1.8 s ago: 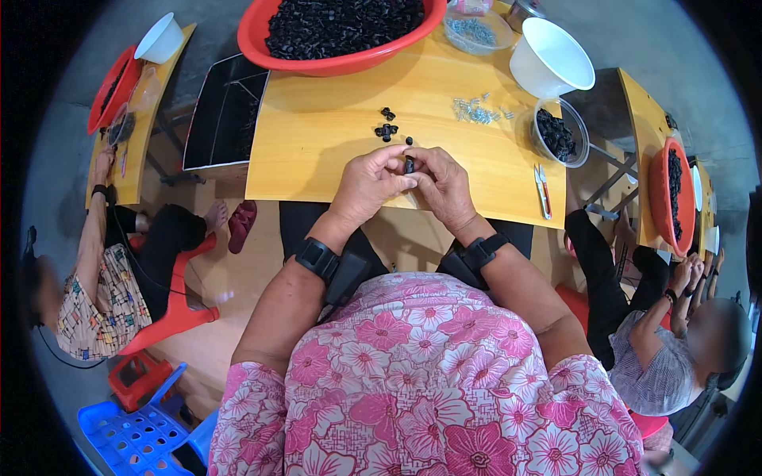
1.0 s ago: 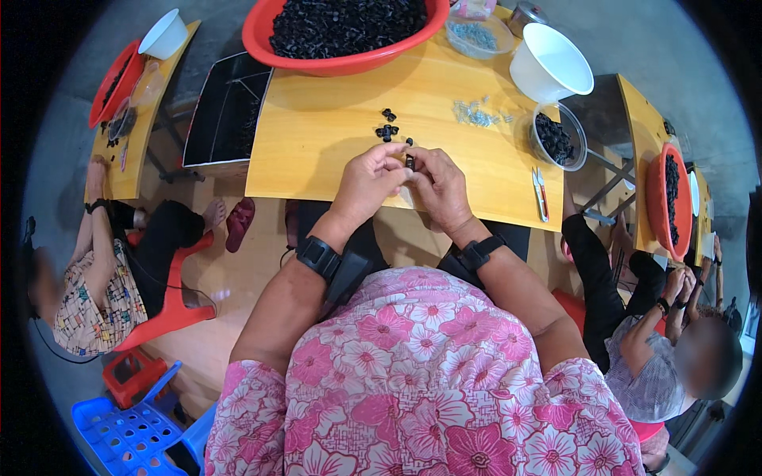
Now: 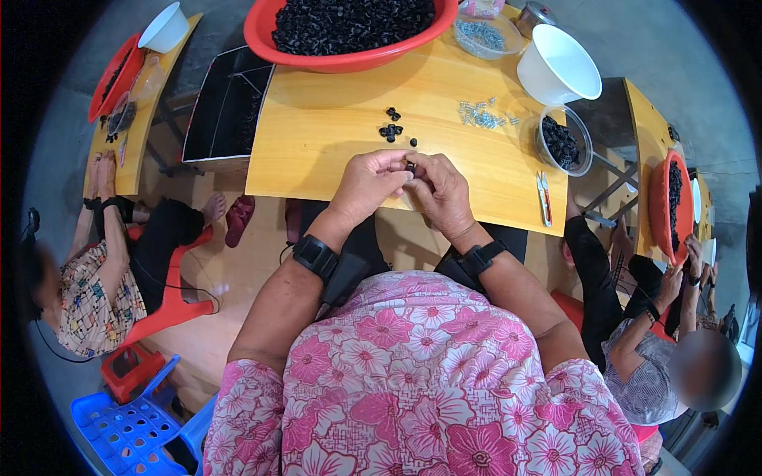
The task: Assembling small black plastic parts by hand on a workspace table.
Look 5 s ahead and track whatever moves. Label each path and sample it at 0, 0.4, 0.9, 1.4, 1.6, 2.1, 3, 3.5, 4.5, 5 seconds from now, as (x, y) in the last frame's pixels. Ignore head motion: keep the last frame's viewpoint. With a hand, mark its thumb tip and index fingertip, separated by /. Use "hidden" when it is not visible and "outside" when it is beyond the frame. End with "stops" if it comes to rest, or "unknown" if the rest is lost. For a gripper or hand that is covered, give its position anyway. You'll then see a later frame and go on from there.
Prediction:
small black plastic assembly: (411, 169) (411, 167) (413, 166) (412, 162) (412, 162) (411, 170) (515, 144) hidden hidden hidden
left hand: (410, 173)/(412, 155) (410, 172)/(411, 170) (409, 172)/(409, 167) (409, 169)/(410, 168) (409, 169)/(410, 158) (416, 185)/(418, 161) (395, 182)/(400, 153) (404, 179)/(407, 174) (394, 171)/(391, 168) (393, 170)/(391, 168)
right hand: (409, 182)/(409, 160) (412, 181)/(412, 160) (421, 167)/(415, 162) (411, 177)/(413, 158) (410, 176)/(414, 155) (414, 179)/(411, 159) (512, 148)/(519, 132) (476, 140)/(474, 123) (406, 141)/(396, 123) (402, 140)/(398, 129)

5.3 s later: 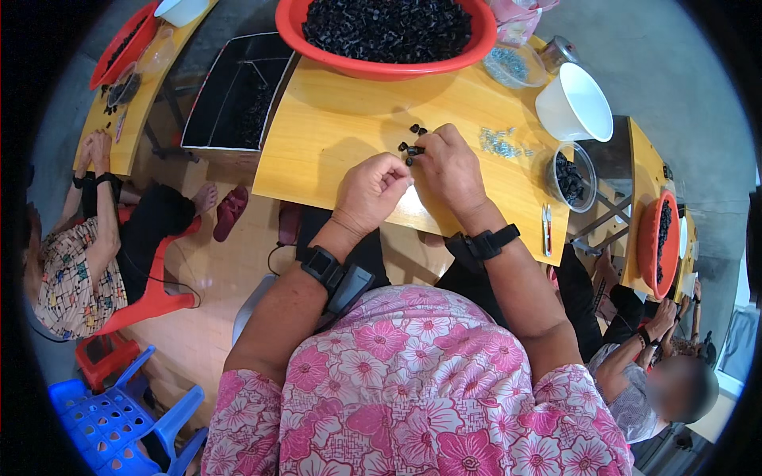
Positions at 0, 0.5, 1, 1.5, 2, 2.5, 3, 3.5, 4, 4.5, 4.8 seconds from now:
small black plastic part: (416, 150) (408, 170) (434, 189) (445, 195) (438, 199) (439, 198) (439, 197) (437, 198) (437, 190) stops
tiny metal spring: hidden hidden hidden hidden hidden hidden hidden hidden (457, 169) (442, 186) (440, 185)
left hand: (407, 180)/(403, 178) (403, 177)/(405, 168) (422, 183)/(425, 187) (431, 201)/(434, 197) (430, 206)/(430, 199) (430, 207)/(431, 199) (429, 205)/(432, 198) (433, 206)/(432, 197) (433, 197)/(431, 188) stops
right hand: (422, 158)/(423, 148) (418, 177)/(417, 164) (434, 192)/(432, 181) (443, 200)/(445, 189) (480, 159)/(485, 150) (481, 158)/(484, 151) (482, 156)/(483, 139) (475, 130)/(469, 125) (467, 174)/(463, 165) (449, 190)/(444, 185) (447, 186)/(445, 183)

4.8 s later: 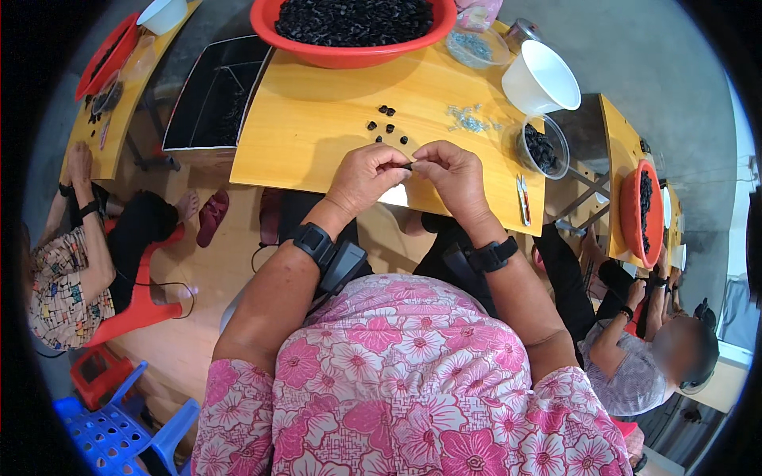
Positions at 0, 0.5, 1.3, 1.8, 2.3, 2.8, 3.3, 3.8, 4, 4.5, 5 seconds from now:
small black plastic part: (405, 165) (407, 166) (408, 171) (400, 209) (420, 257) (445, 308) (448, 307) (451, 308) (450, 303) (452, 293) (445, 292)
small black plastic cap: (404, 139) (404, 139) (406, 144) (447, 191) (446, 267) (460, 311) (458, 316) (456, 317) (455, 312) (457, 301) (452, 298)
left hand: (404, 174)/(402, 167) (403, 172)/(403, 165) (406, 179)/(403, 172) (397, 220)/(398, 211) (414, 268)/(416, 259) (436, 317)/(436, 310) (439, 315)/(436, 308) (441, 311)/(429, 310) (440, 306)/(428, 303) (445, 296)/(441, 296) (440, 277)/(450, 269)
right hand: (419, 163)/(416, 160) (418, 170)/(414, 166) (408, 149)/(409, 142) (443, 197)/(436, 180) (450, 263)/(438, 252) (467, 303)/(462, 292) unknown

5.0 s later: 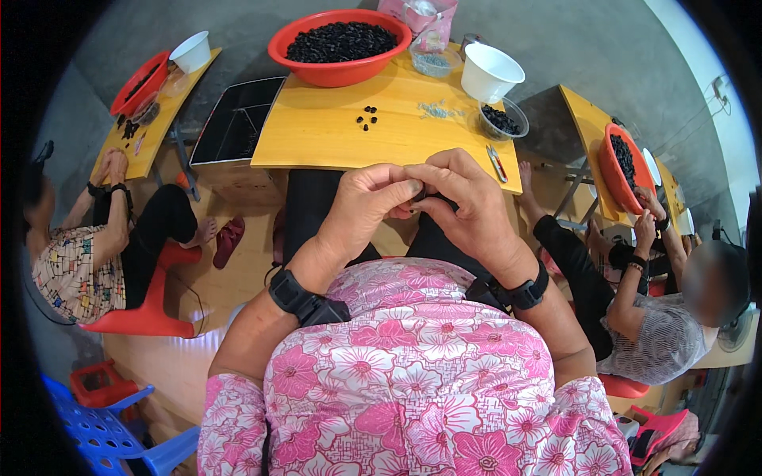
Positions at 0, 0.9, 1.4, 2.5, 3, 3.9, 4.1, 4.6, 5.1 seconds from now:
small black plastic part: (420, 194) (419, 181) (419, 189) (429, 193) (427, 188) (510, 119) hidden hidden hidden
left hand: (414, 182)/(423, 181) (413, 186)/(417, 187) (413, 199)/(416, 199) (437, 220)/(434, 164) (435, 210)/(433, 165) (345, 156)/(350, 141) (333, 148)/(335, 137) (338, 146)/(338, 139) (341, 150)/(340, 143)
right hand: (416, 208)/(413, 171) (420, 198)/(422, 164) (419, 207)/(419, 172) (427, 208)/(426, 172) (428, 203)/(424, 170) (512, 126)/(518, 110) (488, 117)/(490, 105) (373, 63)/(363, 57) (353, 97)/(351, 80)

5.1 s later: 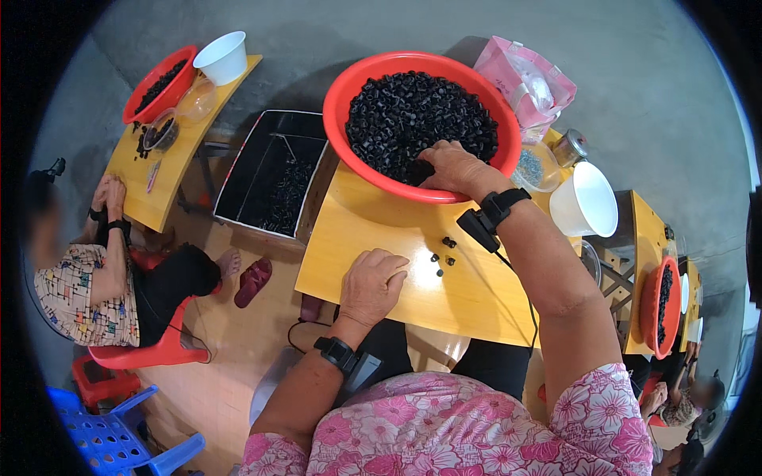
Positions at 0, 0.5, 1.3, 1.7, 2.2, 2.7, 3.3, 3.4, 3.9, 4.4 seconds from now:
handful of black plastic parts: (421, 170) (424, 174) (443, 152) (508, 177) (463, 252) (453, 254) (459, 259) (460, 259) (467, 262) (470, 260)
left hand: (402, 274)/(402, 265) (402, 275)/(403, 266) (402, 275)/(403, 264) (398, 270)/(400, 260) (433, 273)/(442, 236) (444, 260)/(447, 243) (440, 263)/(444, 239) (440, 263)/(445, 240) (441, 261)/(446, 242) (439, 252)/(445, 238)
right hand: (423, 192)/(423, 159) (417, 193)/(416, 175) (423, 143)/(428, 143) (504, 145)/(492, 151) (461, 256)/(464, 254) (455, 260)/(455, 250) (455, 260)/(457, 248) (456, 261)/(458, 248) (482, 250)/(479, 236) (509, 264)/(508, 252)

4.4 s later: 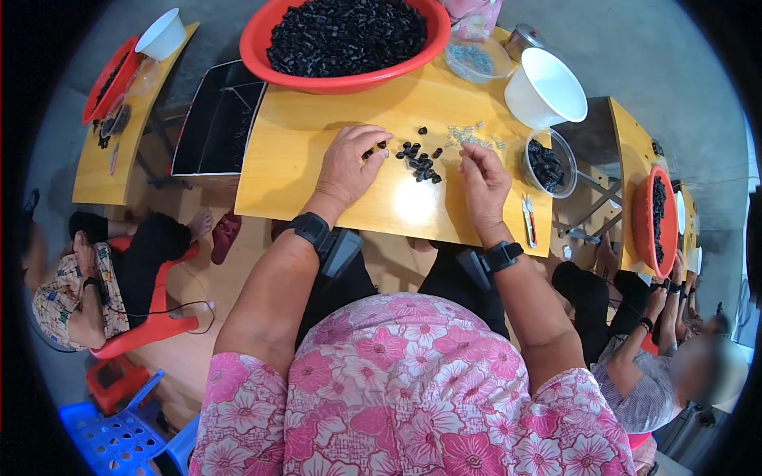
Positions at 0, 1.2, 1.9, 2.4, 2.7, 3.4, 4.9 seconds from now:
small black plastic part: (437, 152) (438, 151) (427, 228) (414, 227) (386, 194) stops
left hand: (382, 154)/(386, 139) (373, 149)/(381, 133) (418, 238)/(427, 211) (408, 235)/(415, 222) (386, 201)/(389, 189) stops
right hand: (464, 159)/(461, 145) (435, 159)/(436, 148) (428, 229)/(426, 223) (431, 223)/(432, 226) (453, 180)/(452, 181) (417, 176)/(412, 164) (416, 181)/(414, 177)

